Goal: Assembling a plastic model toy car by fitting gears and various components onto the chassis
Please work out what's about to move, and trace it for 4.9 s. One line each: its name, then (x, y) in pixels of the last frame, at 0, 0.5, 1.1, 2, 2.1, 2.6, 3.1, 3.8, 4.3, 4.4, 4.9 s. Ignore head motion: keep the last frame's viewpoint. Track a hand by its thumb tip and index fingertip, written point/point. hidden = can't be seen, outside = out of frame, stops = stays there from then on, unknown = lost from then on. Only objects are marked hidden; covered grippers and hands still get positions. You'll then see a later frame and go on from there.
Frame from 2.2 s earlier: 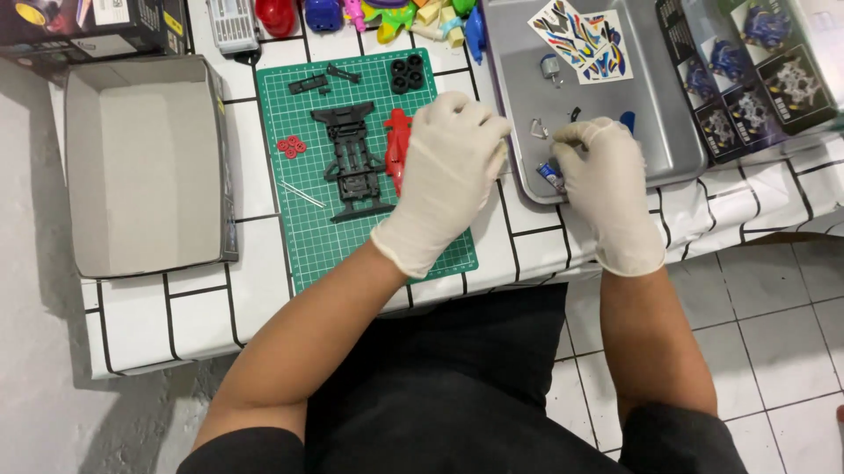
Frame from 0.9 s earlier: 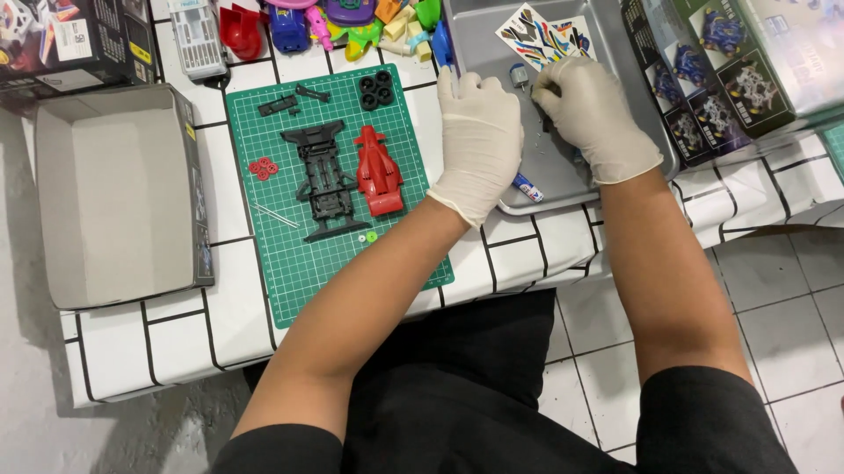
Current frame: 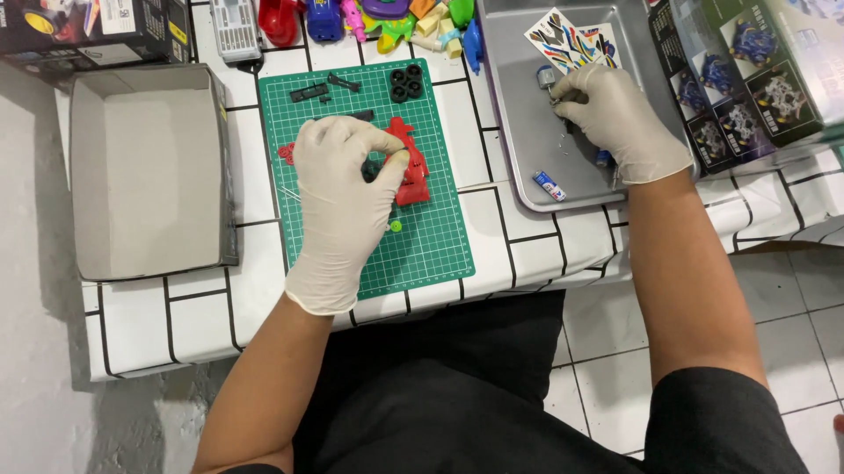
L-shaped metal contact strip: hidden (361, 192) (365, 241) (361, 237) (361, 236) (363, 237) (364, 241) stops
left hand: (403, 153)/(400, 159) (357, 194)/(354, 201) (363, 241)/(354, 242) (355, 242)/(348, 238) (354, 240)/(346, 234) (358, 237)/(349, 236) (356, 241)/(348, 244) (358, 242)/(352, 240) stops
right hand: (563, 109)/(555, 99) (564, 112)/(554, 111) (408, 249)/(399, 240) (384, 244)/(384, 238) (385, 243)/(385, 238) (386, 245)/(389, 245) (384, 247)/(388, 248) (385, 244)/(388, 243) (389, 243)/(392, 242) (389, 241)/(391, 243) (384, 238)/(387, 237)

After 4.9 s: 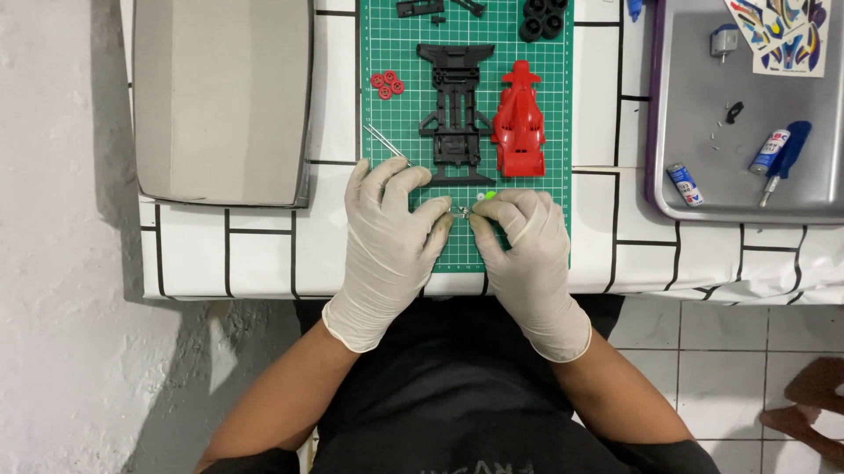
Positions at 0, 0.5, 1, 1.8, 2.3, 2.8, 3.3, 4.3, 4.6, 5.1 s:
left hand: (450, 209)/(445, 204) (452, 208)/(447, 206) (454, 212)/(446, 207) (427, 225)/(419, 211) (419, 250)/(404, 227) (418, 249)/(408, 210) (421, 256)/(400, 222) (593, 236)/(585, 165) (726, 138)/(734, 116) (725, 89)/(732, 86)
right hand: (475, 211)/(480, 212) (473, 216)/(483, 220) (471, 219)/(486, 225) (532, 247)/(555, 235) (546, 262)/(572, 239) (522, 266)/(560, 233) (517, 275)/(553, 229) (777, 172)/(800, 150) (735, 120)/(743, 99) (750, 108)/(751, 103)

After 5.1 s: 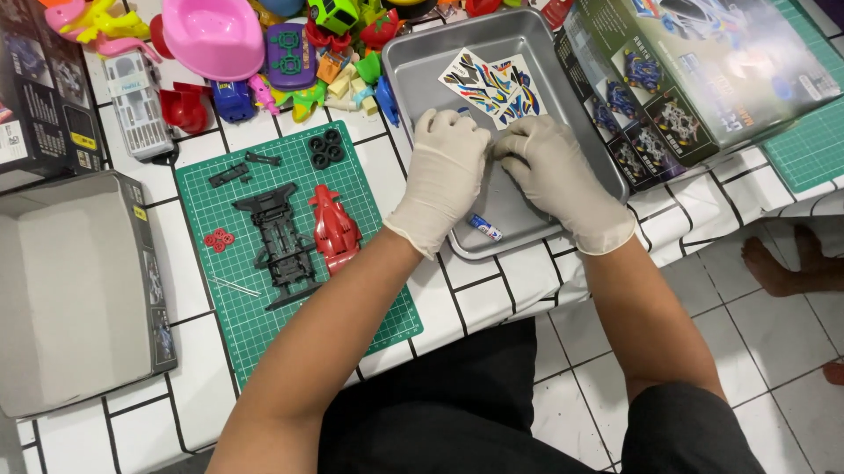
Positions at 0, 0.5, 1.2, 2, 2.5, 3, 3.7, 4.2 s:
left hand: (481, 152)/(485, 149) (358, 231)/(365, 214) (220, 337)/(225, 323) (210, 350)/(214, 337) (209, 352)/(213, 340) (212, 353)/(215, 340) (207, 356)/(211, 342) (191, 359)/(198, 345)
right hand: (500, 160)/(499, 157) (493, 159)/(496, 157) (502, 171)/(505, 179) (497, 187)/(505, 189) (503, 199)/(509, 207) (506, 195)/(508, 197) stops

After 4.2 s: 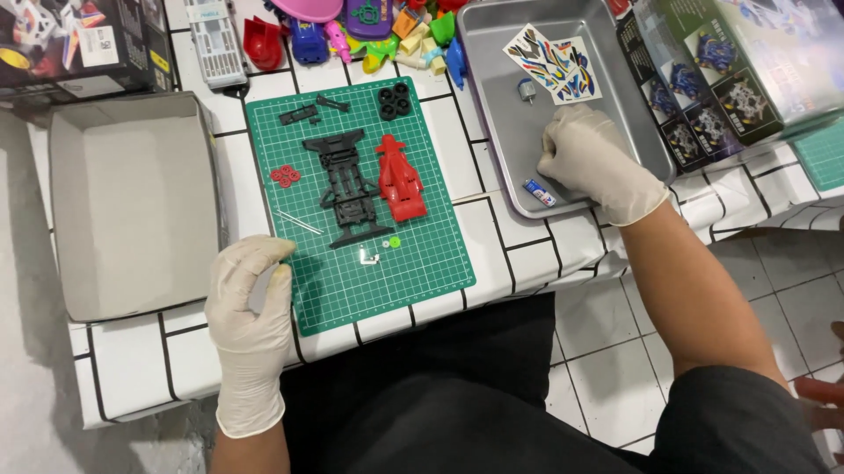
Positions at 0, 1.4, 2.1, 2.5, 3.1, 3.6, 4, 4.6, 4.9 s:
left hand: (281, 261)/(287, 249) (292, 234)/(262, 196) (300, 232)/(269, 197) (313, 228)/(289, 189) (465, 209)/(466, 190) (450, 215)/(452, 195) (341, 225)/(330, 198) (300, 242)/(273, 210) (299, 240)/(272, 210)
right hand: (555, 154)/(557, 157) (299, 202)/(304, 195) (290, 197)/(293, 196) (435, 147)/(428, 136) (560, 158)/(567, 156) (557, 160)/(564, 162) (477, 159)/(481, 154) (303, 205)/(310, 203) (299, 202)/(307, 200)

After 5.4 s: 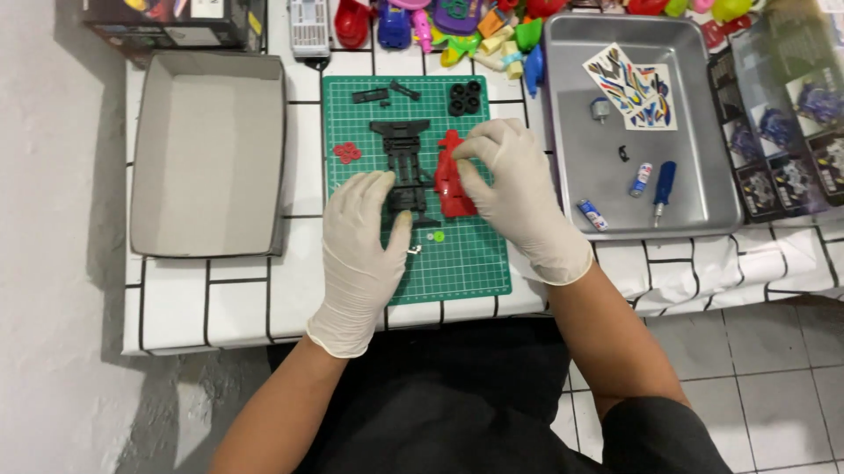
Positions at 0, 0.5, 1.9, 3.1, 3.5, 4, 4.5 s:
small curved black plastic clip: (622, 153) (621, 148) (437, 104) (408, 109) stops
left hand: (406, 212)/(392, 178) (606, 155)/(611, 144) (432, 103)/(431, 101) (369, 112)/(374, 112) (318, 121)/(329, 93) (297, 120)/(309, 83) (292, 122)/(307, 82)
right hand: (463, 163)/(457, 161) (632, 161)/(639, 155) (445, 110)/(441, 107) (487, 93)/(470, 79) (529, 92)/(530, 65) (524, 95)/(518, 73) (521, 97)/(510, 73)

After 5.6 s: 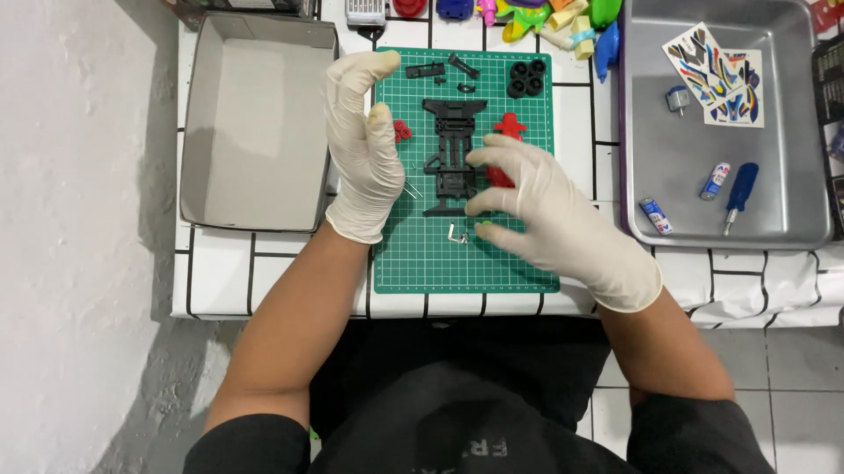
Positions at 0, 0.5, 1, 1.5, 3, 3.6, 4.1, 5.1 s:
left hand: (373, 108)/(394, 62) (400, 112)/(418, 75) (407, 114)/(424, 81) (418, 118)/(436, 92) (462, 99)/(464, 90) (454, 93)/(456, 99) (459, 101)/(461, 109) (458, 98)/(458, 103)
right hand: (473, 230)/(473, 216) (469, 245)/(471, 241) (467, 243)/(472, 239) (474, 233)/(477, 233) (474, 109)/(476, 95) (465, 115)/(465, 97) (473, 110)/(471, 103) (468, 108)/(468, 100)

